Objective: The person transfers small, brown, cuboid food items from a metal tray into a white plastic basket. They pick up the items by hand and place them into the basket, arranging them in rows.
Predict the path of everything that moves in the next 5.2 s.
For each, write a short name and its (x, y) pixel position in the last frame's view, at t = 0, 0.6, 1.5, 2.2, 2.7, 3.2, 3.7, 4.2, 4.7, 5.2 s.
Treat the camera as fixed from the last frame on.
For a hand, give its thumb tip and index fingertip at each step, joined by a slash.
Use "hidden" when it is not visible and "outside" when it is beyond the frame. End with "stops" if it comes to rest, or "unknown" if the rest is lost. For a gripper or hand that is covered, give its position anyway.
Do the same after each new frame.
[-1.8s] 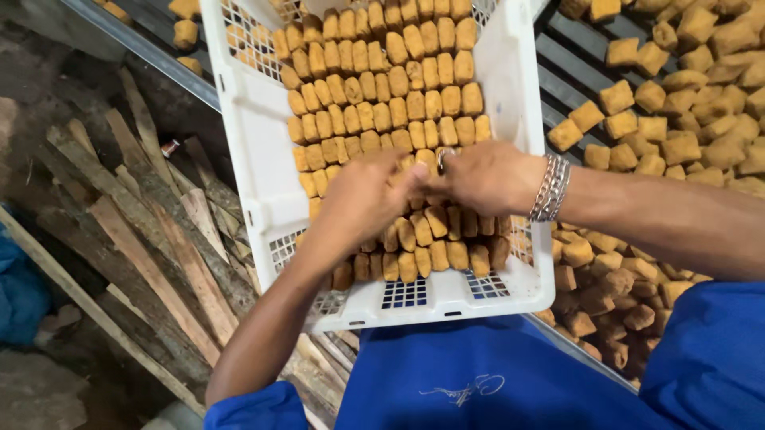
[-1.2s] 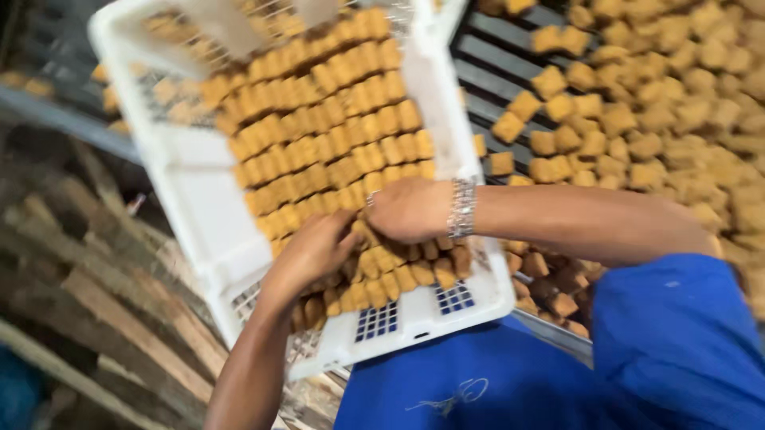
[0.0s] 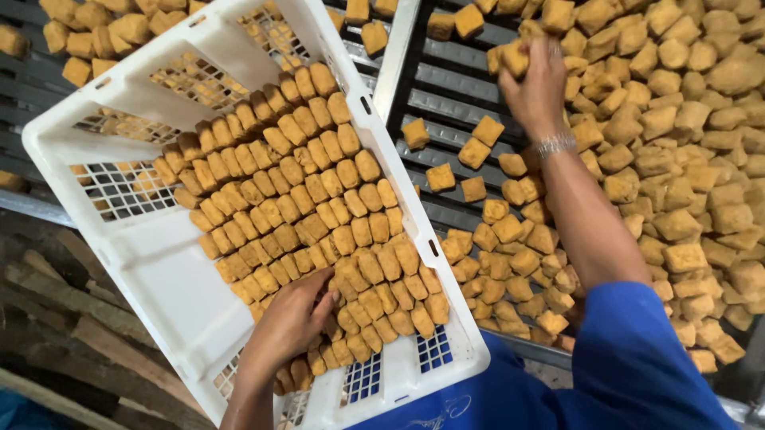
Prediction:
white plastic basket: (263, 221) (263, 221) (263, 221) (263, 221) (263, 221) (263, 221) (263, 221) (263, 221) (260, 193) (264, 188)
stack of fried tofu cubes: (512, 57) (493, 104) (469, 126) (488, 81) (255, 309) (266, 304) (291, 272) (274, 293) stops
left hand: (335, 292)/(329, 269) (334, 290)/(327, 270) (334, 291)/(327, 272) (316, 308)/(311, 300) (379, 332)/(365, 344) (239, 290)/(226, 295) (263, 290)/(255, 271) (260, 324)/(249, 306) (133, 243)/(92, 224) (141, 230)/(113, 220)
right hand: (501, 69)/(520, 50) (490, 128)/(503, 97) (451, 155)/(474, 116) (462, 134)/(536, 69) (285, 324)/(239, 313) (290, 293)/(293, 290) (317, 274)/(303, 253) (507, 47)/(520, 20) (439, 107)/(437, 67) (466, 70)/(481, 19)

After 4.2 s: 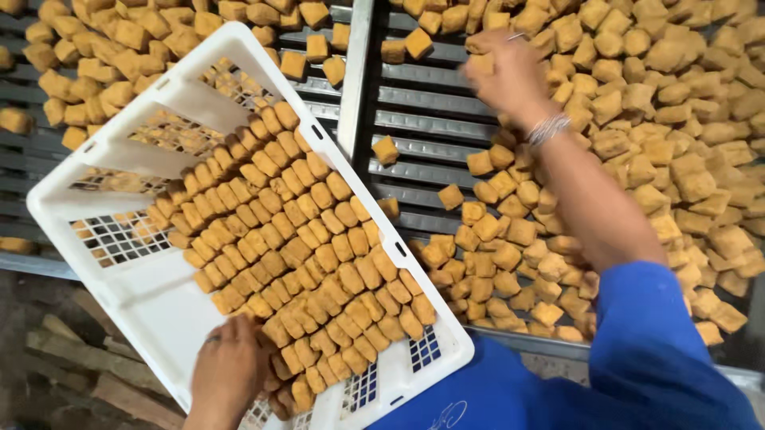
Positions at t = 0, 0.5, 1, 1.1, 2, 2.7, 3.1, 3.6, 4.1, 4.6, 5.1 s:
white plastic basket: (253, 245) (248, 212) (254, 210) (250, 216) (247, 216) (248, 226) (245, 236) (244, 237) (244, 232) (258, 244) (261, 233)
stack of fried tofu cubes: hidden hidden hidden hidden (499, 77) (453, 115) (440, 155) (427, 168) (394, 174) (379, 132) (411, 75)
left hand: (260, 347)/(248, 330) (137, 275)/(99, 261) (145, 264)/(119, 257) (136, 268)/(114, 263) (137, 266)/(119, 259) (135, 278)/(121, 270) (136, 281)/(122, 274) (134, 275)/(119, 265) (131, 276)/(115, 266) (133, 274)/(115, 266) (132, 267)/(112, 256)
right hand: (463, 66)/(472, 41) (414, 126)/(409, 90) (436, 91)/(445, 43) (431, 149)/(424, 116) (495, 86)/(499, 67) (441, 123)/(454, 99) (433, 174)/(446, 137) (424, 187)/(431, 150) (408, 199)/(390, 170) (383, 164)/(377, 132) (377, 126)/(439, 52)

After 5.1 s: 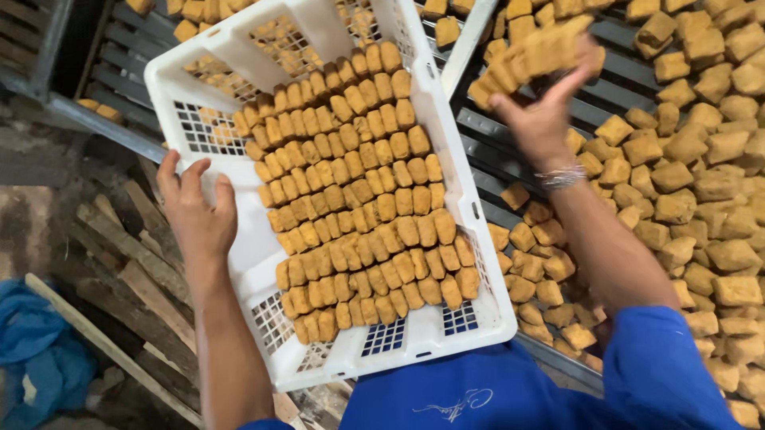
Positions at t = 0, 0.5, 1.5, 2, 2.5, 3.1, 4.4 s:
stack of fried tofu cubes: (534, 57) (394, 219) (412, 203) stops
stack of fried tofu cubes: hidden hidden hidden (541, 105) (573, 147) (535, 103) (563, 28)
left hand: (222, 180)/(207, 165) (365, 213)/(349, 211) (358, 242)/(353, 218) (364, 238)/(356, 215) (362, 239)/(356, 215) (360, 238)/(355, 214) (354, 236)/(349, 212)
right hand: (487, 101)/(584, 36) (379, 230)/(392, 204) (577, 113)/(571, 95) (548, 131)/(550, 101) (574, 159)/(577, 144) (513, 126)/(532, 97) (527, 59)/(569, 24)

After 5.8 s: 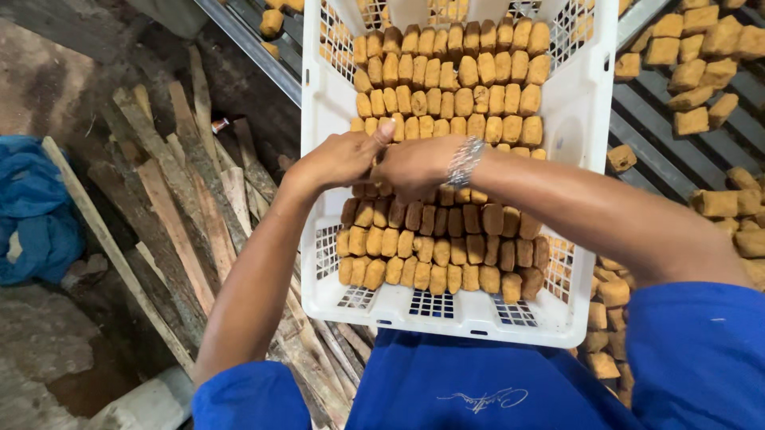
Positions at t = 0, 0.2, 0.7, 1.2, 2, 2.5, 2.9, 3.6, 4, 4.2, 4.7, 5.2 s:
white plastic basket: (452, 149) (452, 149) (452, 149) (481, 91) (464, 108) (447, 123) (419, 127) (445, 120) (438, 129) (443, 121) (443, 127) (439, 126)
stack of fried tofu cubes: (380, 182) (414, 170) (438, 170) stops
single fried tofu piece: hidden hidden hidden hidden (641, 151) outside hidden hidden hidden hidden hidden hidden
stack of fried tofu cubes: hidden hidden hidden hidden hidden hidden hidden (635, 145) (746, 156) (749, 146) (751, 149) (728, 162)
left hand: (391, 131)/(371, 165) (393, 157)/(386, 156) (395, 174)/(380, 180) (345, 63)/(348, 55) (347, 61)/(351, 60) (411, 34)/(412, 31) (328, 74)/(329, 69) (340, 88)/(341, 88) (337, 97)/(340, 96) (339, 92)/(341, 91) stops
right hand: (407, 196)/(379, 187) (463, 163)/(437, 121) (712, 29)/(733, 8) (656, 120)/(681, 97) (617, 171)/(616, 166) outside outside (626, 153)/(638, 145) (732, 158)/(762, 144) (732, 158)/(761, 141) (732, 158)/(758, 143) (711, 179)/(726, 152)

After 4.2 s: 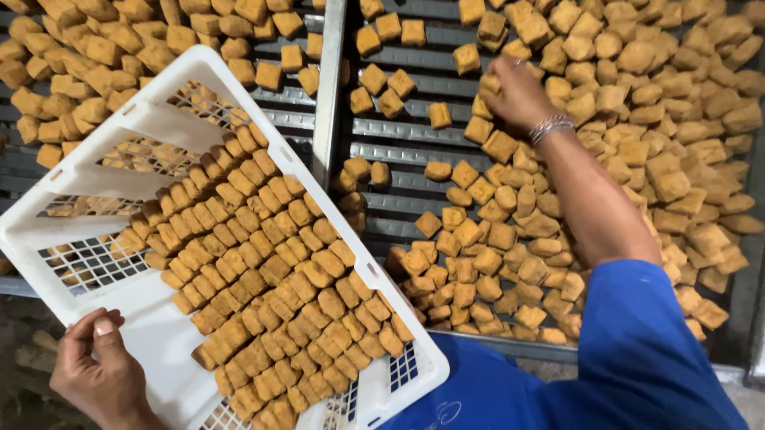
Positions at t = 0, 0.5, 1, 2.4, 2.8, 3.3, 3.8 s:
white plastic basket: (225, 269) (229, 272) (227, 272) (244, 276) (245, 273) (244, 265) (222, 260)
stack of fried tofu cubes: (489, 86) (492, 87) (483, 111) (421, 37) (414, 83) (378, 83) (259, 235)
left hand: (105, 329)/(110, 322) (109, 329)/(115, 322) (106, 327)/(111, 321) (117, 317)/(114, 312) (114, 313)/(117, 311) (114, 309)/(113, 303) (185, 274)/(187, 258)
right hand: (486, 102)/(494, 77) (486, 103)/(493, 80) (482, 131)/(477, 103) (402, 76)/(435, 19) (402, 112)/(417, 67) (390, 119)/(378, 81) (303, 240)/(298, 240)

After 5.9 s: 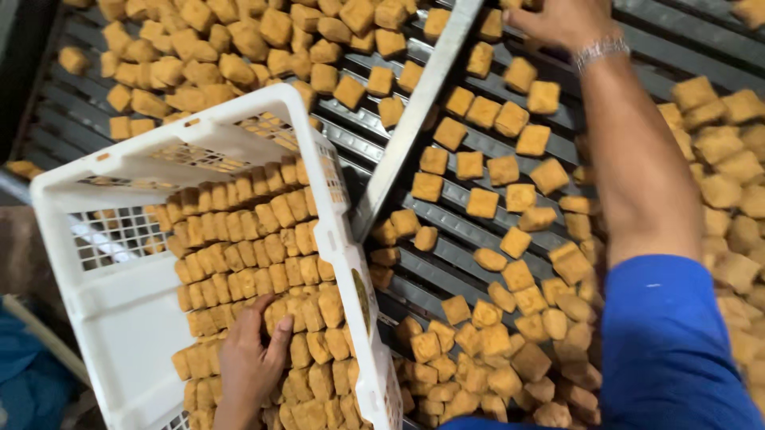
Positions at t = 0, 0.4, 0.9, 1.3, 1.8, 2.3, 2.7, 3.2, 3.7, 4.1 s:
stack of fried tofu cubes: hidden hidden hidden hidden hidden (620, 190) (549, 152) (513, 162) (510, 157) (496, 180)
left hand: (286, 318)/(269, 297) (288, 310)/(269, 291) (301, 312)/(283, 293) (333, 282)/(318, 260) (331, 284)/(322, 262) (288, 316)/(284, 293) (290, 313)/(288, 291) (291, 315)/(289, 292) (290, 315)/(288, 293) (290, 321)/(290, 297)

